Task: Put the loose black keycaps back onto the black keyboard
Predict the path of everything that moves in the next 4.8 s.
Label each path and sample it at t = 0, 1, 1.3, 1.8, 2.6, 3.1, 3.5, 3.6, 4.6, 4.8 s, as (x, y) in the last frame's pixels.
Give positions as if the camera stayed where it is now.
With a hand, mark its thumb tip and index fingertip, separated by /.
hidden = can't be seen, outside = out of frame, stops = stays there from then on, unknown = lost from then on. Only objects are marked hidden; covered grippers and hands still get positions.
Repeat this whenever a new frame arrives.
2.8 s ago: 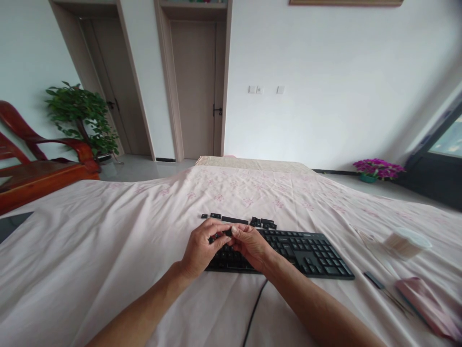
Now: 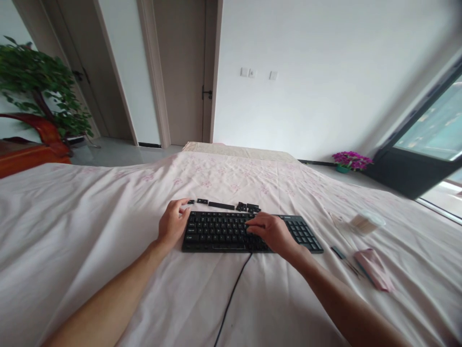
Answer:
small black keycap: (246, 227) (246, 239) (248, 239) hidden hidden hidden hidden hidden hidden hidden
left hand: (189, 209)/(190, 201) (188, 212)/(192, 208) stops
right hand: (249, 227)/(245, 225) (249, 241)/(249, 246) (249, 240)/(251, 245) (248, 240)/(250, 244) (247, 240)/(248, 242) (248, 239)/(246, 240) (249, 239)/(245, 237) (251, 239)/(246, 237) (254, 244)/(245, 239) (261, 251)/(244, 238)

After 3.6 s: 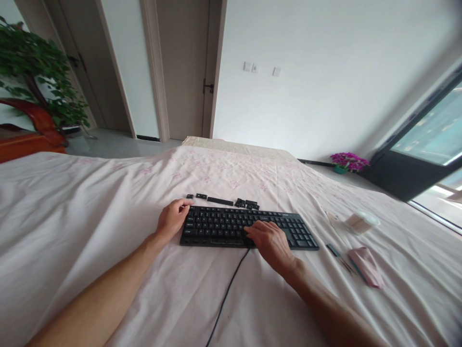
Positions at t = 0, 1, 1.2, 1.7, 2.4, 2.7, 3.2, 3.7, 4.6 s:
small black keycap: (239, 200) (239, 200) (239, 200) (239, 200) (234, 195) (234, 194) (234, 195) (238, 203) (256, 232)
right hand: (249, 234)/(245, 232) (252, 239)/(243, 234) (259, 246)/(242, 233) (251, 201)/(246, 200) (237, 195)/(235, 194) (237, 194)/(234, 192) (235, 196)/(234, 195) (240, 204)/(238, 205) (259, 234)/(256, 231)

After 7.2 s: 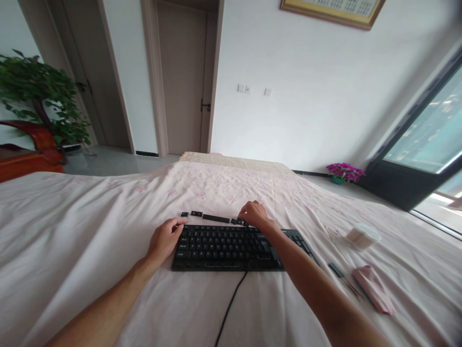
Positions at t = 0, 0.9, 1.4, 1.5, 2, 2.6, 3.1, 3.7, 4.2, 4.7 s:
small black keycap: (240, 218) (235, 213) (234, 214) (235, 213) (249, 237) hidden hidden hidden hidden hidden
right hand: (242, 215)/(241, 215) (237, 211)/(237, 213) (237, 212)/(236, 214) (238, 212)/(236, 214) (251, 236)/(248, 236) (255, 259)/(252, 255) (255, 258)/(251, 253) (255, 258)/(252, 255) (259, 261)/(252, 255) (264, 258)/(251, 255)

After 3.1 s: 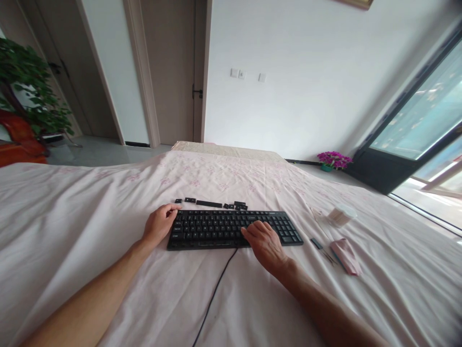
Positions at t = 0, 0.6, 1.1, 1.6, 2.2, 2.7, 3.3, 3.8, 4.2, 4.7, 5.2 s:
wide black keycap: (240, 203) (240, 203) (240, 203) (240, 203) (239, 202) (238, 201) (237, 201) (241, 197) (254, 228) (254, 233) (255, 233)
right hand: (245, 236)/(242, 232) (245, 236)/(242, 234) (249, 238)/(242, 233) (254, 235)/(242, 233) (241, 202)/(240, 201) (240, 201)/(237, 201) (239, 202)/(238, 200) (243, 200)/(241, 198) (256, 233)/(253, 231) (253, 236)/(253, 237) (258, 237)/(254, 240)

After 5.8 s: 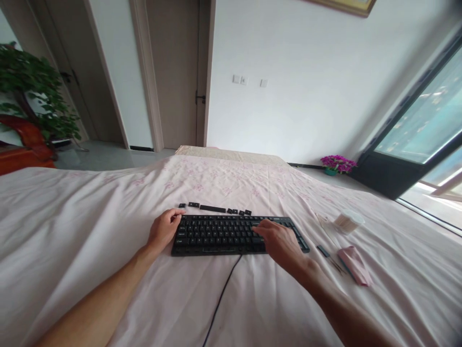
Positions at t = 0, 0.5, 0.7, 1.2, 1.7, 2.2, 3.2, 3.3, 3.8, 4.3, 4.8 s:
small black keycap: (182, 205) (182, 205) (181, 204) (179, 206) (177, 243) (175, 248) (175, 252) (176, 248) (172, 251) stops
left hand: (179, 216)/(184, 213) (172, 207)/(174, 204) (167, 206)/(169, 202) stops
right hand: (265, 234)/(253, 236) (195, 203)/(192, 202) (184, 203)/(182, 203) (180, 204)/(179, 204) (179, 243)/(175, 241) (175, 250)/(172, 249) (179, 251)/(174, 253) (179, 248)/(174, 248) (175, 248)/(169, 253) (177, 246)/(170, 253) (179, 246)/(168, 252)

